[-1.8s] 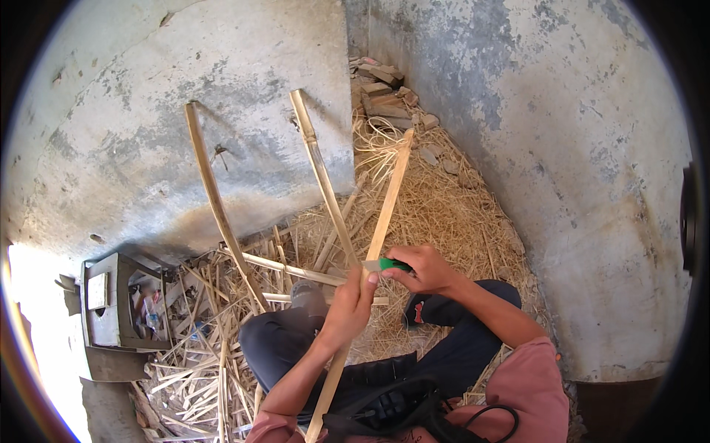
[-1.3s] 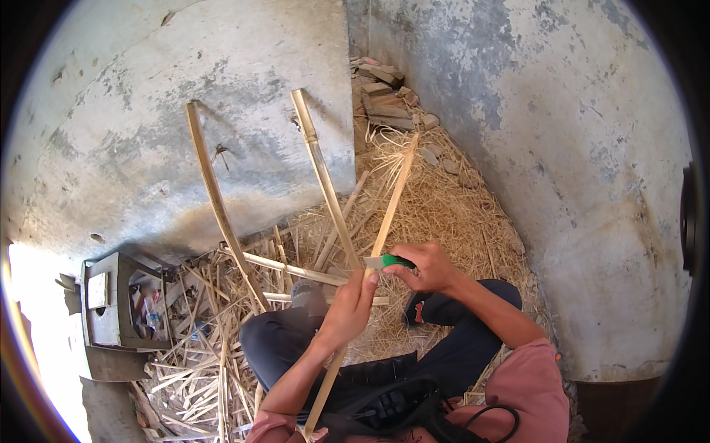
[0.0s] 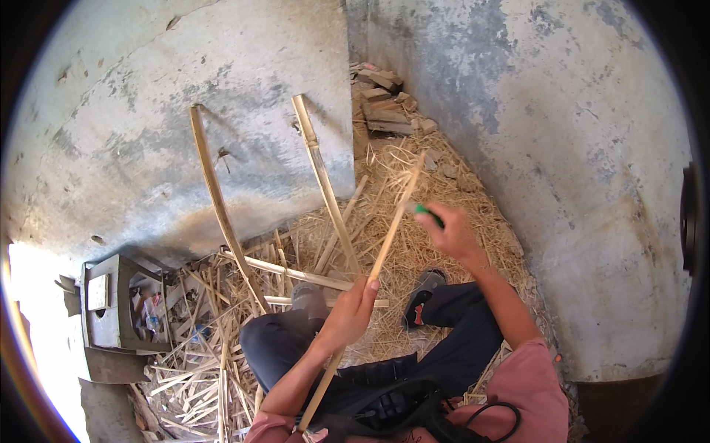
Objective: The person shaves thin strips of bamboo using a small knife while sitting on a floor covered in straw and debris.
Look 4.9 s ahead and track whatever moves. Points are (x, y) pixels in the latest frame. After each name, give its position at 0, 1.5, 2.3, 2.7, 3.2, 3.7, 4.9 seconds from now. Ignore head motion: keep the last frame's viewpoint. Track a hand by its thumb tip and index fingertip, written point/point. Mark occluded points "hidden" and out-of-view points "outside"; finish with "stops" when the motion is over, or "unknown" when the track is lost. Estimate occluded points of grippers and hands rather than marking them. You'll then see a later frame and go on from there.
small green-handled knife: (422, 209) (389, 253) (384, 258) (389, 249) (429, 200) (450, 192) (431, 207)
left hand: (374, 282)/(370, 291) (367, 274)/(380, 282) (367, 274)/(376, 285) (368, 274)/(376, 287) (372, 281)/(378, 293) (371, 273)/(393, 290) (363, 306)/(375, 303)
right hand: (414, 221)/(419, 216) (385, 263)/(389, 253) (381, 269)/(388, 258) (386, 260)/(393, 249) (427, 201)/(432, 202) (440, 194)/(448, 185) (410, 222)/(415, 198)

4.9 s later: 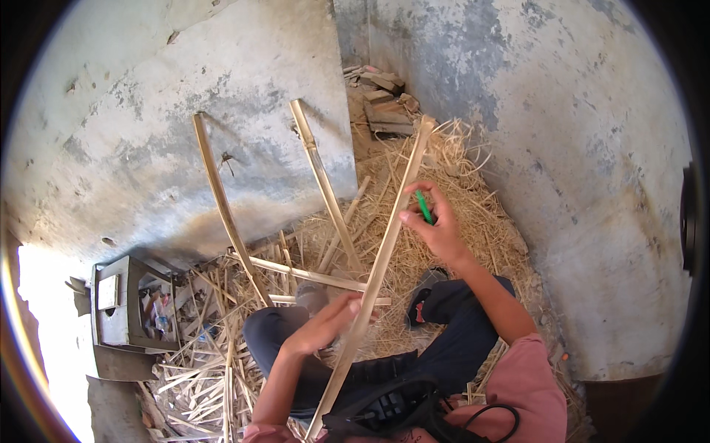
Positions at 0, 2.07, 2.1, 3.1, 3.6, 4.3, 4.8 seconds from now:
long flat bamboo strip: (384, 255) (387, 248) (391, 255) (385, 241) (386, 244) (395, 249) (399, 269)
small green-handled knife: (422, 202) (415, 237) (431, 219) (376, 307) (380, 301) (410, 265) (473, 188)
left hand: (356, 299)/(370, 298) (349, 336)/(353, 333) (348, 340)/(354, 337) (359, 329)/(342, 320) (357, 332)/(342, 326) (348, 347)/(339, 340) (350, 356)/(346, 354)
right hand: (401, 217)/(406, 194) (408, 245)/(416, 237) (420, 233)/(425, 228) (371, 319)/(377, 303) (374, 313)/(382, 300) (403, 275)/(413, 265) (465, 193)/(465, 194)

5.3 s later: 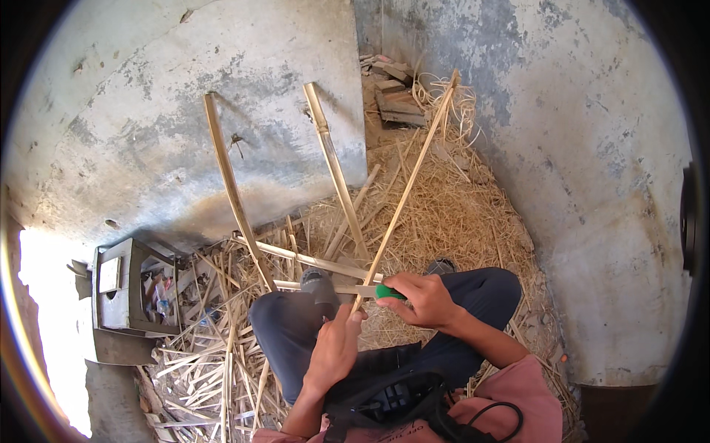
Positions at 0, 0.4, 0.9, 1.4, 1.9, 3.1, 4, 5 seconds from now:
long flat bamboo strip: (392, 227) (394, 227) (396, 230) (408, 253) (394, 236) (398, 229) (410, 249) (399, 231)
small green-handled knife: (382, 291) (387, 287) (390, 284) (476, 182) (391, 287) (388, 289) (476, 191) (385, 295)
left hand: (355, 316)/(359, 316) (360, 317)/(357, 316) (357, 325)/(356, 330) (351, 348)/(348, 348) (361, 324)/(349, 320) (365, 322)/(356, 317) (358, 344)/(351, 338) (362, 321)/(350, 318)
right hand: (379, 303)/(385, 287) (382, 298)/(390, 284) (391, 288)/(400, 275) (459, 194)/(463, 193) (388, 296)/(397, 280) (381, 302)/(391, 288) (457, 211)/(464, 210) (379, 306)/(388, 291)

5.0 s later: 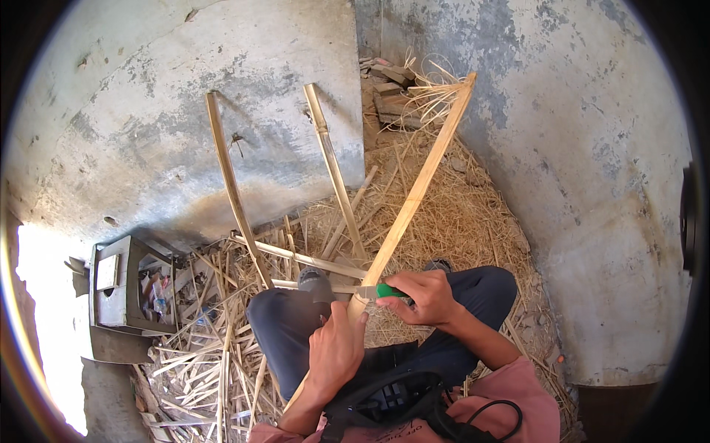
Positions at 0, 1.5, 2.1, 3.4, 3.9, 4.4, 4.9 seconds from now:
long flat bamboo strip: (397, 228) (405, 254) (398, 225) (386, 245) (402, 231) (403, 233) (413, 264)
small green-handled knife: (383, 290) (486, 194) (383, 290) (438, 232) (387, 291) (395, 280) (495, 184)
left hand: (361, 316)/(348, 313) (358, 349)/(350, 343) (358, 326)/(362, 332) (351, 333)/(345, 336) (365, 321)/(352, 320) (359, 325)/(353, 330) (358, 355)/(346, 353)
right hand: (378, 302)/(387, 287) (478, 198)/(479, 201) (380, 302)/(388, 287) (436, 239)/(441, 231) (382, 303)/(391, 287) (390, 289)/(403, 276) (481, 189)/(482, 191)

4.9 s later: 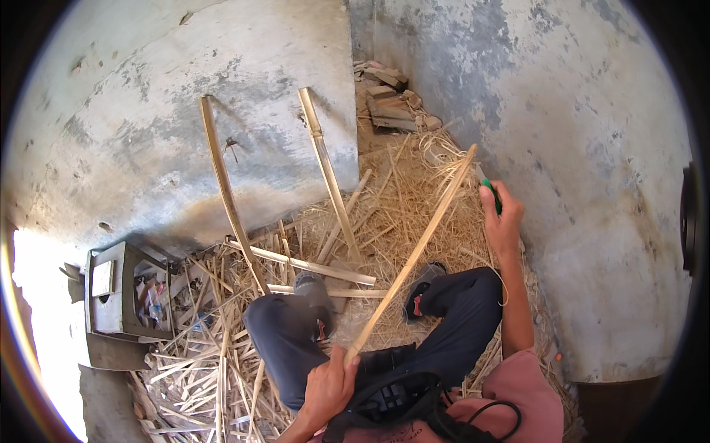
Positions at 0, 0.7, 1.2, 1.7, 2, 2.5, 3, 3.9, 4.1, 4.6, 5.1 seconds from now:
long flat bamboo strip: (407, 267) (401, 236) (401, 237) (402, 244) (407, 271) (391, 275) (394, 233) (400, 237) (399, 240) (400, 244) (401, 246)
small green-handled knife: (488, 186) (385, 304) (387, 298) (405, 278) (482, 189) (510, 181) (383, 292) (388, 291) (391, 287) (395, 285) (399, 283)
left hand: (355, 358)/(343, 357) (364, 330)/(343, 328) (363, 328)/(345, 326) (359, 337)/(343, 334) (359, 360)/(346, 358) (340, 357)/(331, 361) (347, 326)/(348, 335) (354, 329)/(352, 337) (353, 332)/(352, 339) (353, 338)/(350, 337) (350, 344)/(344, 341)
right hand: (474, 191)/(475, 194) (377, 315)/(388, 297) (382, 308)/(390, 293) (405, 277)/(413, 264) (477, 190)/(481, 190) (503, 178)/(504, 182) (379, 306)/(388, 289) (383, 300)/(394, 286) (386, 297)/(398, 283) (390, 295)/(401, 281) (394, 291)/(404, 278)

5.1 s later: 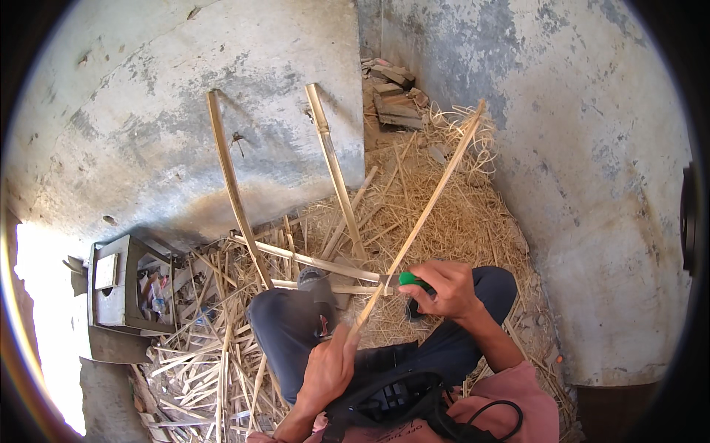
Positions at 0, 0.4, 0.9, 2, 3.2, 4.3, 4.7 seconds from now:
long flat bamboo strip: (408, 243) (408, 246) (395, 286) (401, 226) (401, 233) (401, 229) (394, 230)
small green-handled knife: (406, 279) (419, 263) (530, 180) (383, 302) (411, 261) (384, 305) (382, 300)
left hand: (355, 340)/(349, 337) (353, 345)/(348, 343) (346, 363)/(342, 366) (360, 323)/(350, 327) (357, 332)/(358, 335) (362, 323)/(348, 322) (362, 325)/(346, 322)
right hand: (400, 288)/(411, 274) (411, 272)/(422, 261) (516, 171)/(515, 176) (378, 313)/(386, 294) (400, 276)/(410, 263) (379, 316)/(384, 297) (379, 310)/(385, 293)

